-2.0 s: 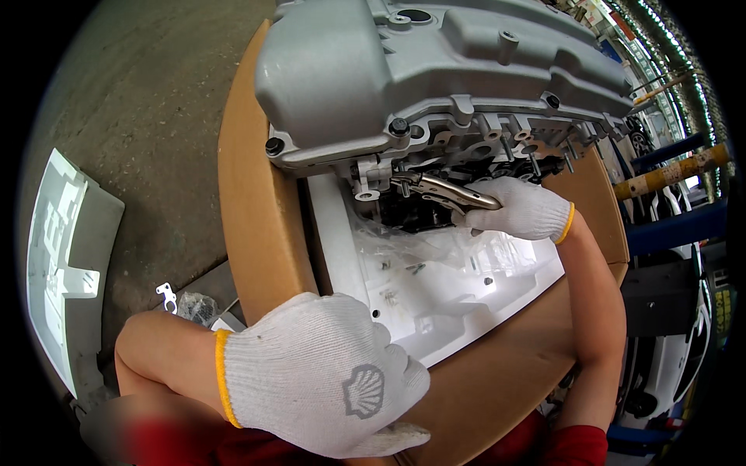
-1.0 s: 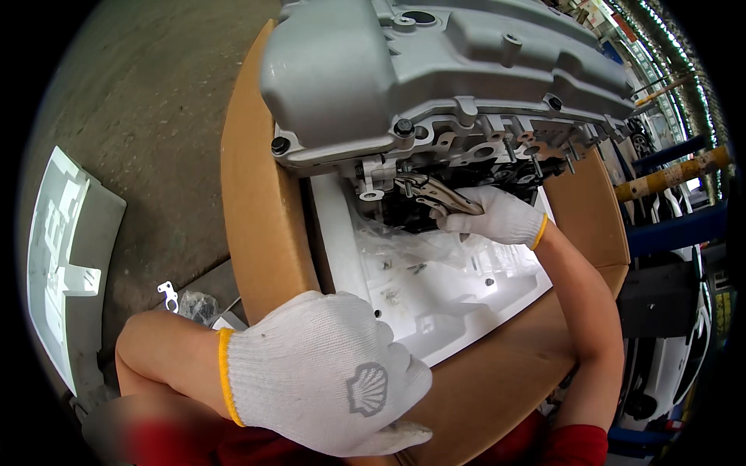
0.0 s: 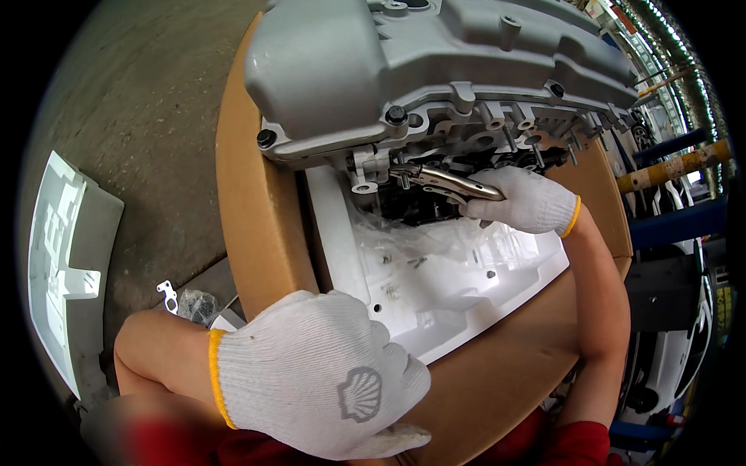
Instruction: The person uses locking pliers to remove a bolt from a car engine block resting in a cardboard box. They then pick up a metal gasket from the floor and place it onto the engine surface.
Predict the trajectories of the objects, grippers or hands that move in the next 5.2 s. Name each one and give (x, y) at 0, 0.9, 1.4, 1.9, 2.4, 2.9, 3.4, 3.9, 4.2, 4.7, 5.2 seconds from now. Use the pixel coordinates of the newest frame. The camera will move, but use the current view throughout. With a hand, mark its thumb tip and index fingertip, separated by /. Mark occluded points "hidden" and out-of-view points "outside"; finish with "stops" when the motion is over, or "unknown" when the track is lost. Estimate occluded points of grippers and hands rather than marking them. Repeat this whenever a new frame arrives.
silver locking pliers: (445, 183) (410, 178) (418, 167) (419, 170) (412, 181) (433, 183) (439, 182) (440, 181) (429, 186) (436, 182) (442, 184)
left hand: (417, 435)/(386, 377) (383, 430)/(392, 365) (375, 413)/(390, 354) (381, 414)/(392, 354) (356, 421)/(360, 365) (401, 431)/(393, 369) (403, 428)/(387, 373) (401, 427)/(385, 373) (407, 426)/(393, 370) (406, 430)/(385, 371) (409, 428)/(381, 373)
right hand: (468, 211)/(471, 207) (433, 217)/(432, 212) (442, 204)/(445, 200) (443, 208)/(437, 203) (432, 217)/(432, 213) (452, 210)/(449, 200) (469, 208)/(466, 197) (468, 208)/(463, 196) (438, 216)/(432, 208) (452, 211)/(451, 205) (466, 212)/(471, 203)

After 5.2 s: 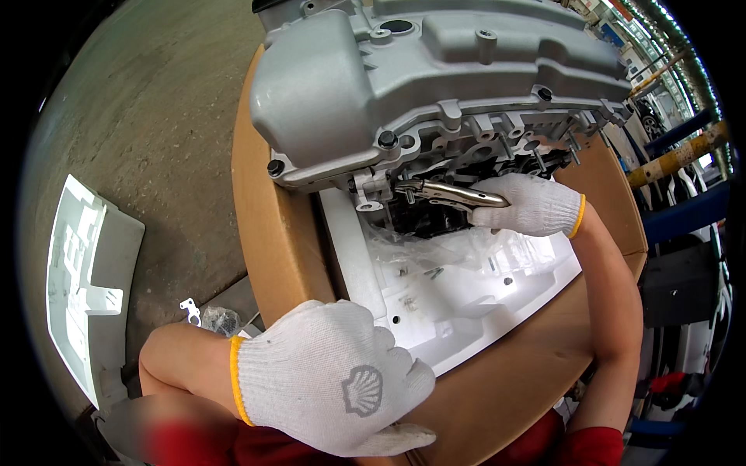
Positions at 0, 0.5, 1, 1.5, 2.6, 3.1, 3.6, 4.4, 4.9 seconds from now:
right hand: (474, 221)/(480, 212) (473, 221)/(481, 218) (461, 224)/(459, 219) (451, 225)/(449, 221) (459, 225)/(456, 217) (477, 218)/(473, 211) (471, 219)/(476, 213) (468, 222)/(470, 209) (466, 222)/(460, 212)

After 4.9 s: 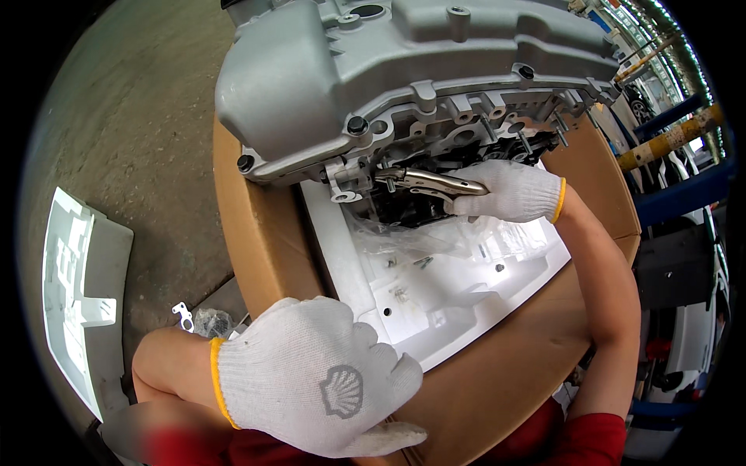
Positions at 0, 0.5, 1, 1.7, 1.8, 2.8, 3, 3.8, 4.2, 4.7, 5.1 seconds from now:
silver locking pliers: (429, 183) (424, 187) (428, 183) (426, 186) (426, 186) (466, 171) (461, 172) (439, 179) (425, 176) (416, 183) (416, 181)
left hand: (407, 424)/(381, 373) (409, 429)/(386, 372) (417, 429)/(385, 375) (414, 430)/(381, 376) (414, 430)/(382, 377) (402, 363)/(382, 322) (394, 340)/(370, 298) (385, 350)/(371, 292) (362, 362)/(356, 299) stops
right hand: (452, 210)/(446, 200) (431, 212)/(430, 208) (445, 209)/(451, 203) (435, 212)/(434, 202) (434, 213)/(435, 207) (475, 199)/(476, 199) (471, 195)/(471, 188) (429, 211)/(432, 206) (450, 202)/(459, 196) (430, 210)/(437, 199) (428, 209)/(434, 195)

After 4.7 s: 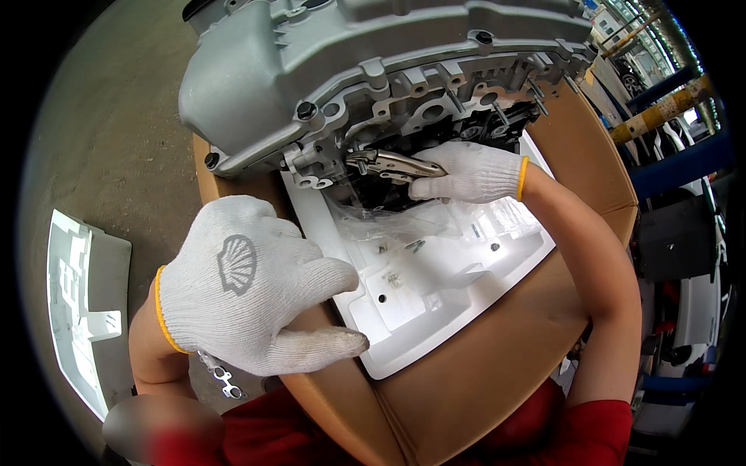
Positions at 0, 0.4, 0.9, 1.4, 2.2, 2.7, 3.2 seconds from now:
left hand: (339, 344)/(332, 284) (344, 345)/(335, 287) (346, 344)/(333, 289) (352, 339)/(338, 290) (360, 346)/(334, 292) (358, 338)/(338, 287) (357, 341)/(335, 291)
right hand: (411, 191)/(419, 180) (407, 190)/(416, 177) (416, 186)/(429, 168) (408, 190)/(421, 178) (409, 191)/(431, 180) (383, 195)/(404, 195) (397, 191)/(429, 173)

